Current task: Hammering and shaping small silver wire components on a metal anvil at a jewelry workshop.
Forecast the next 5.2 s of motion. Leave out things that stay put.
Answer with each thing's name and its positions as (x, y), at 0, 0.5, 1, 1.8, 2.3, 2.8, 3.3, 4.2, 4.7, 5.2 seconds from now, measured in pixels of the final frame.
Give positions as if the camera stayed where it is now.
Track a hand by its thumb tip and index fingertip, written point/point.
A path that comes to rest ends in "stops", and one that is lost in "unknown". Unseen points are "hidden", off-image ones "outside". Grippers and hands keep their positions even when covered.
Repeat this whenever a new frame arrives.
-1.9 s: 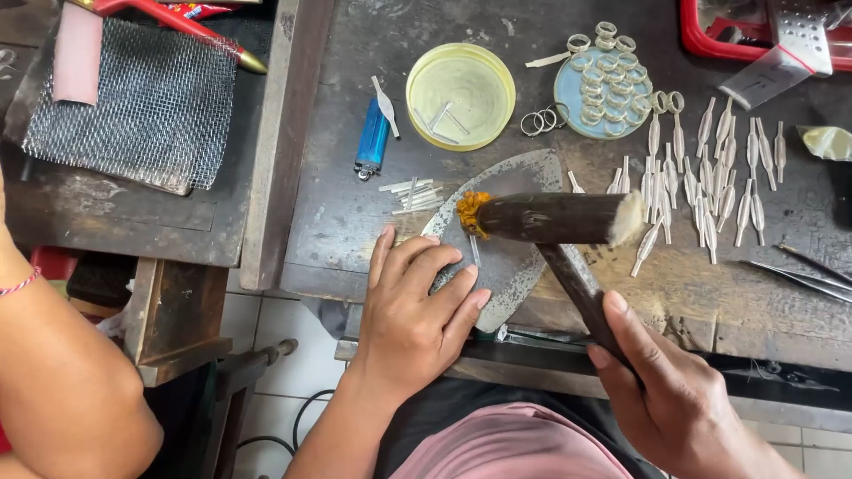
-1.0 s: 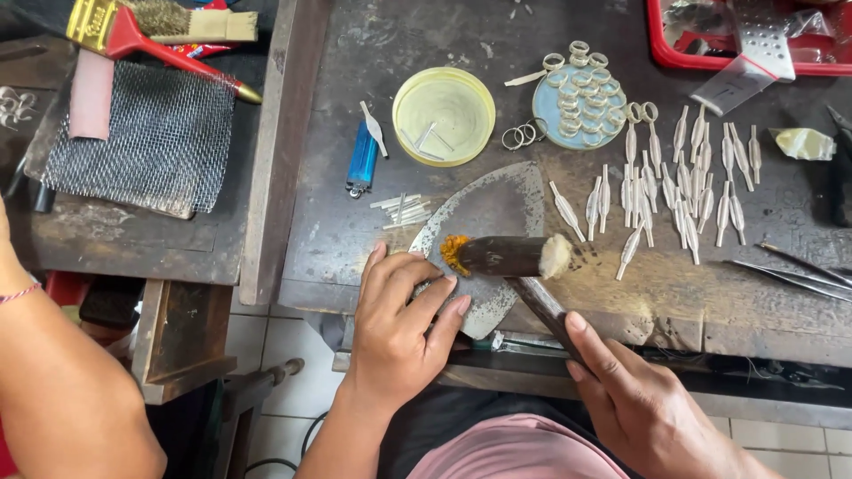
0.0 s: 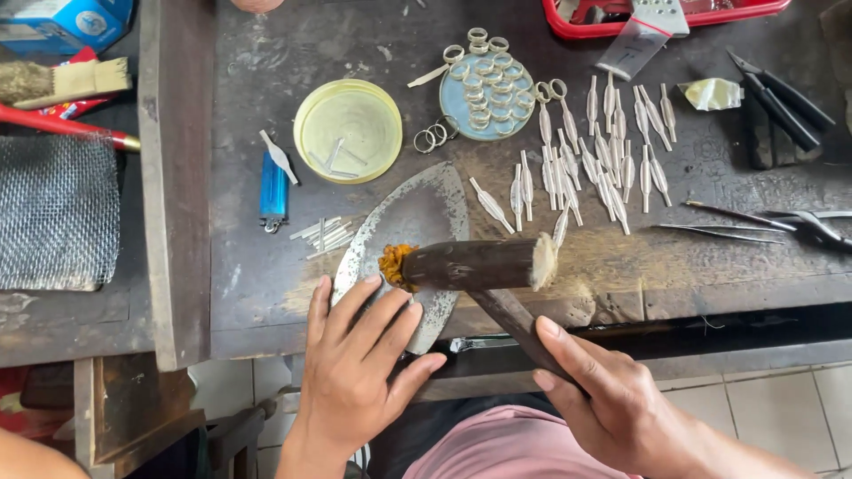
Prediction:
dark hammer with orange wrap: (486, 282) (475, 281) (478, 269) (459, 287) (467, 281) (428, 172) (442, 158) (448, 159) (444, 168) (441, 177)
short flat silver strip: hidden (406, 302) hidden hidden hidden hidden (336, 250) hidden hidden hidden
left hand: (442, 355)/(415, 316) (396, 291)/(390, 300) (417, 312)/(412, 289) (389, 315)/(379, 328) (380, 314)/(367, 295) (441, 352)/(415, 327) (332, 264)/(329, 257) (325, 206)/(321, 202) (343, 159)/(323, 148) (321, 181)/(326, 187)
right hand: (546, 381)/(548, 326) (538, 376)/(540, 320) (546, 369)/(545, 309) (530, 382)/(517, 322) (539, 371)/(531, 312) (521, 290)/(493, 210) (530, 282)/(507, 198) (521, 286)/(505, 199) (516, 296)/(506, 206) (519, 294)/(499, 210)

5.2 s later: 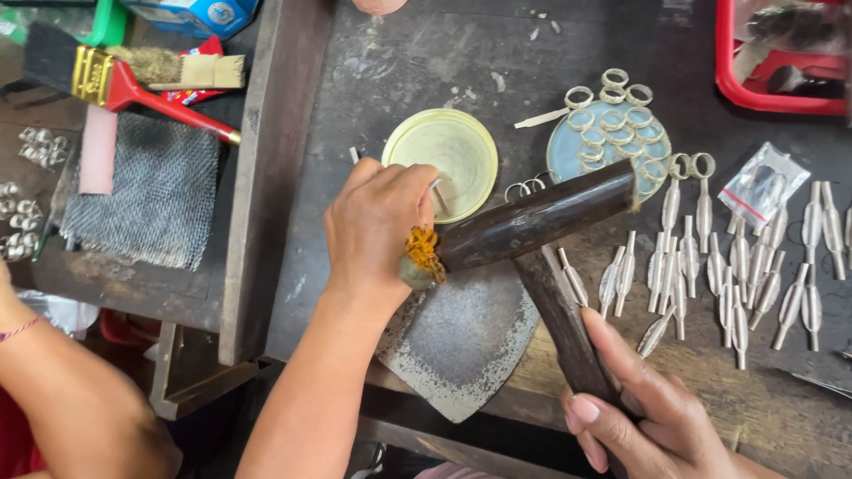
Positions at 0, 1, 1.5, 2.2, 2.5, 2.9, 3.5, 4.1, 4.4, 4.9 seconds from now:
dark hammer with orange wrap: (535, 250) (544, 235) (542, 235) (541, 233) (541, 232) (550, 229) (561, 229) (560, 229) (553, 229) (572, 239)
left hand: (406, 215)/(409, 227) (423, 194)/(430, 196) (433, 190)/(433, 180) (441, 184)/(414, 200) (435, 184)/(419, 181) (424, 216)/(427, 221) (430, 199)/(433, 199) (428, 197)/(437, 190) (435, 203)/(442, 192) (437, 210)/(431, 202)
right hand: (589, 414)/(593, 312) (589, 408)/(602, 304) (589, 407)/(603, 304) (592, 411)/(602, 304) (591, 410)/(603, 304) (592, 407)/(607, 300) (597, 404)/(616, 303) (602, 405)/(622, 302) (599, 402)/(615, 298) (616, 412)/(643, 315)

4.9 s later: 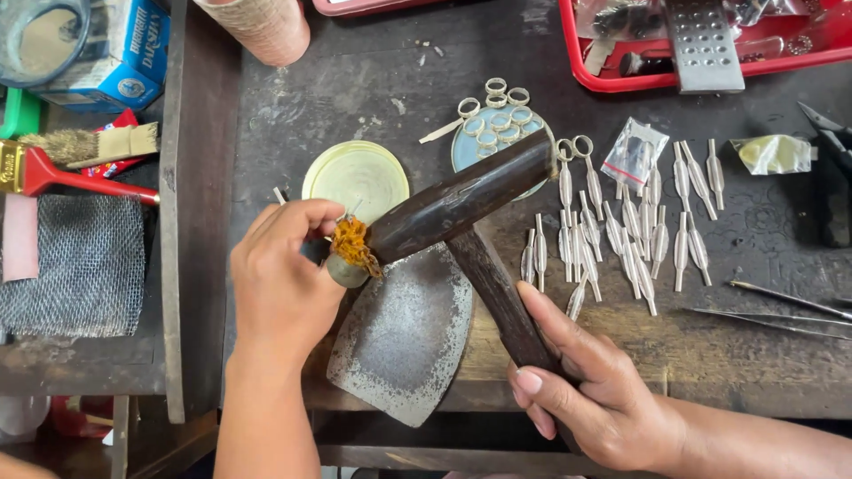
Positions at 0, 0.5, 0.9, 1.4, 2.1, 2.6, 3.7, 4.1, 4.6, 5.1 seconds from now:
dark hammer with orange wrap: (463, 233) (482, 209) (434, 258) (441, 258) (441, 241) (447, 239) (481, 218) stops
short flat silver strip: hidden hidden (404, 333) (410, 330) (397, 322) (388, 317) (388, 317) (387, 321) (372, 328) (393, 334)
small bunch of silver wire pieces: (346, 214) (403, 319) (402, 318) (408, 316) (395, 311) (386, 306) (377, 315) (383, 313) (361, 325) (367, 323)
left hand: (349, 231)/(341, 225) (390, 326)/(392, 324) (381, 321)/(385, 313) (398, 321)/(396, 318) (384, 319)/(386, 320) (376, 318)/(376, 316) (423, 371)/(416, 361) (378, 322)/(374, 312) (350, 337)/(348, 329) (390, 339)/(387, 338)
right hand: (532, 378)/(532, 286) (537, 375)/(541, 274) (515, 406)/(507, 318) (515, 397)/(502, 316) (518, 386)/(504, 298) (516, 387)/(503, 296) (534, 384)/(535, 291) stops

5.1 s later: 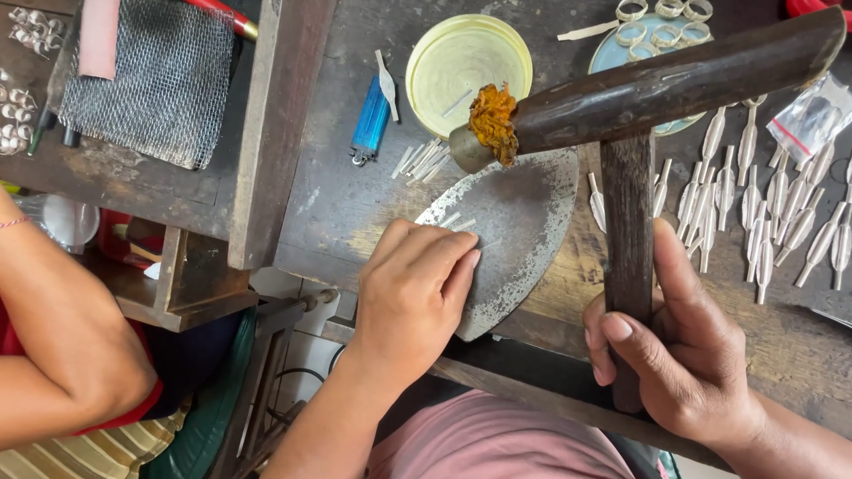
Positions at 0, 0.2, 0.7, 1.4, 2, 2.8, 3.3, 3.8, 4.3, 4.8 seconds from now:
dark hammer with orange wrap: (628, 133) (628, 132) (622, 136) (637, 140) (577, 264) (550, 274) (541, 290) (536, 287) (539, 283) (512, 289)
short flat silver strip: (479, 242) (485, 248) (485, 248) (478, 246) (463, 256) (445, 263) hidden hidden hidden (428, 254)
small bunch of silver wire pieces: (457, 222) (461, 224) (476, 188) stops
left hand: (476, 246)/(474, 244) (460, 235)/(446, 219) (468, 191)/(464, 200) (473, 282)/(461, 253) (453, 294)/(444, 267) (427, 275)/(429, 269) (419, 271)/(426, 265) stops
right hand: (624, 329)/(671, 232) (622, 329)/(672, 230) (618, 329)/(665, 231) (620, 339)/(675, 241) (596, 395)/(619, 350) (584, 398)/(595, 348) (579, 400)/(586, 354) (576, 394)/(584, 350) (583, 397)/(592, 349) (568, 398)/(569, 354)

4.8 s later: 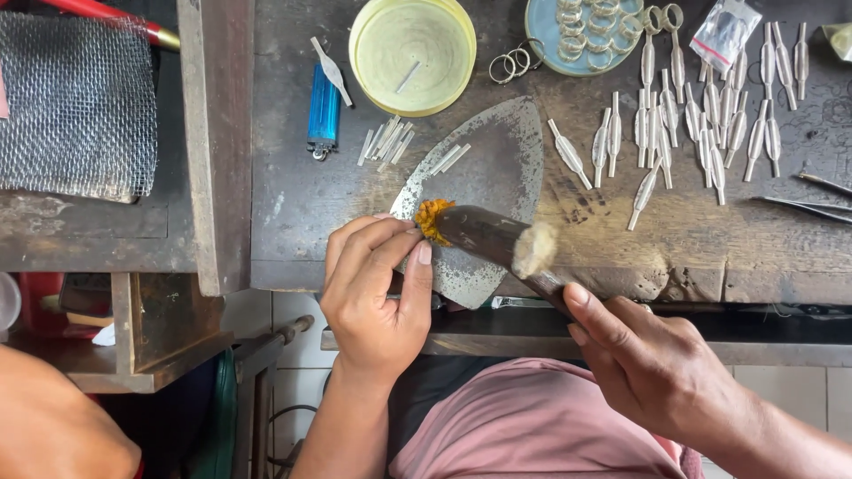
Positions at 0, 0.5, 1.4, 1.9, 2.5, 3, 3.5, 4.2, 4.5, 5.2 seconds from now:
dark hammer with orange wrap: (506, 249) (532, 241) (524, 136) (526, 162) (547, 213) (534, 229) (558, 233) (429, 258) (424, 282) (529, 134)
short flat silver strip: (421, 229) (459, 267) (530, 338) (525, 343) hidden hidden hidden hidden hidden (518, 311)
left hand: (421, 243)/(421, 236) (441, 247)/(434, 232) (515, 347)/(514, 343) (509, 353)/(507, 358) (436, 222)/(431, 250) (437, 228)/(423, 253) (434, 221)/(429, 249) (476, 324)/(464, 344) (507, 325)/(483, 354) (509, 321)/(510, 328)
right hand: (584, 338)/(579, 292) (596, 335)/(601, 284) (549, 335)/(570, 211) (549, 340)/(585, 237) (620, 317)/(627, 265) (611, 326)/(610, 269) (622, 320)/(631, 271) (506, 324)/(524, 294) (526, 323)/(539, 302) (537, 314)/(592, 217)

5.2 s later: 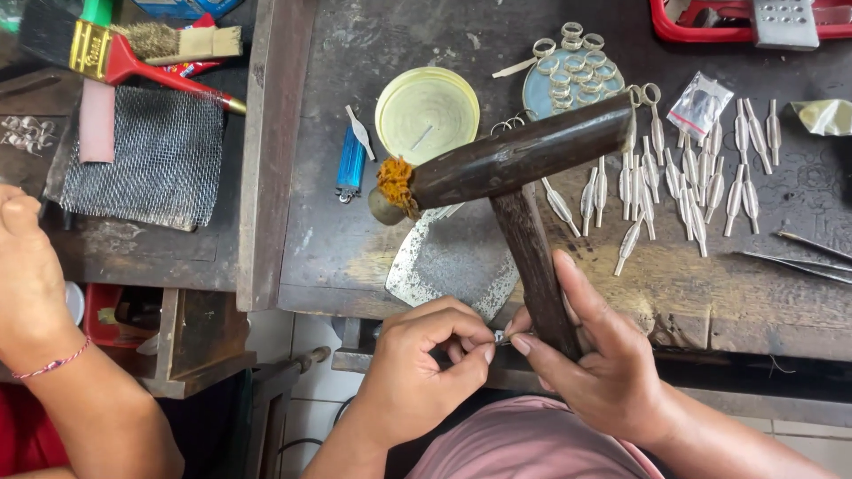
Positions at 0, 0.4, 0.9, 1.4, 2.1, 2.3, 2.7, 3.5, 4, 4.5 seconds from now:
dark hammer with orange wrap: (514, 186) (515, 184) (533, 250) (543, 259) (541, 254) (553, 248) (566, 246) (574, 249) (544, 251) (523, 262)
short flat silver strip: (501, 338) hidden hidden hidden (450, 256) (454, 261) (463, 270) (472, 275) (448, 264) (448, 264)
left hand: (492, 347)/(492, 352) (424, 278)/(430, 289) (428, 258)/(419, 281) (433, 257)/(418, 280) (427, 264)/(429, 291) (443, 280)/(443, 286) (454, 297)/(451, 291) (497, 320)/(477, 295) (468, 302)/(454, 290) (460, 303)/(445, 296)
right hand: (522, 344)/(565, 258) (563, 323)/(585, 258) (603, 351)/(604, 302) (608, 353)/(612, 305) (601, 356)/(604, 306) (607, 351)/(616, 303) (613, 349)/(626, 305) (615, 350)/(630, 308) (598, 348)/(602, 305) (586, 359)/(585, 310)

